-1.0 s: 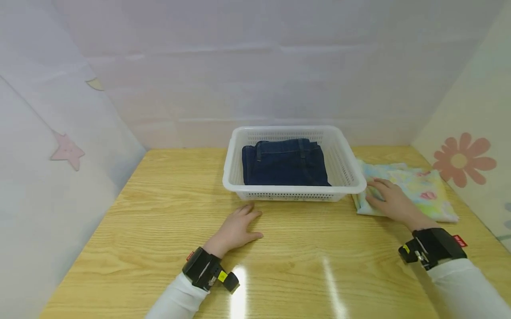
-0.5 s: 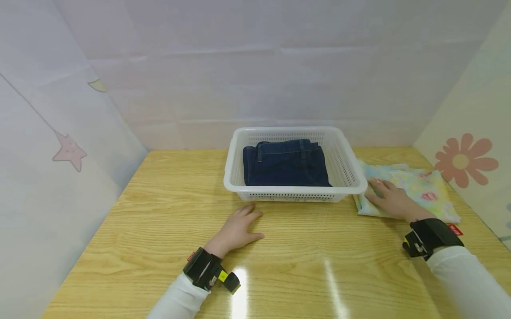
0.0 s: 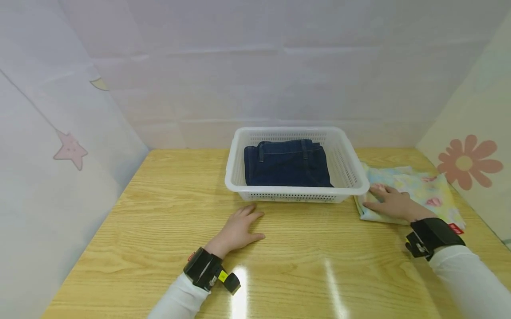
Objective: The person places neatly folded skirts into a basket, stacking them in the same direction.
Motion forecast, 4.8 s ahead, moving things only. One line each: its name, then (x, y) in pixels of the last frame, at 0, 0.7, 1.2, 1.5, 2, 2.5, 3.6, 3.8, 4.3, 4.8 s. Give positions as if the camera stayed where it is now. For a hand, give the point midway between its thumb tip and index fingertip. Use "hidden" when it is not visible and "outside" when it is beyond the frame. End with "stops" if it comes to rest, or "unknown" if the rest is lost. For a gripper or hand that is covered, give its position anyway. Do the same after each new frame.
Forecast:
folded pastel floral skirt: (410, 194) (416, 221) (414, 237) (405, 244) (380, 249) (360, 248) (318, 249) (315, 249) (306, 245) (302, 243)
right hand: (375, 196) (388, 225) (385, 239) (375, 249) (351, 258) (333, 260) (283, 268) (280, 267) (272, 263) (272, 260)

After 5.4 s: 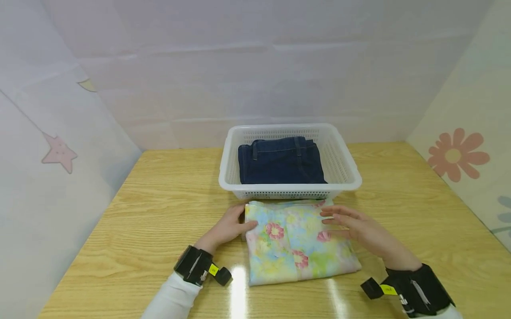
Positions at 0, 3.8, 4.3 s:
folded pastel floral skirt: (299, 241) (306, 229) (302, 210)
left hand: (263, 216) (261, 201) (254, 185)

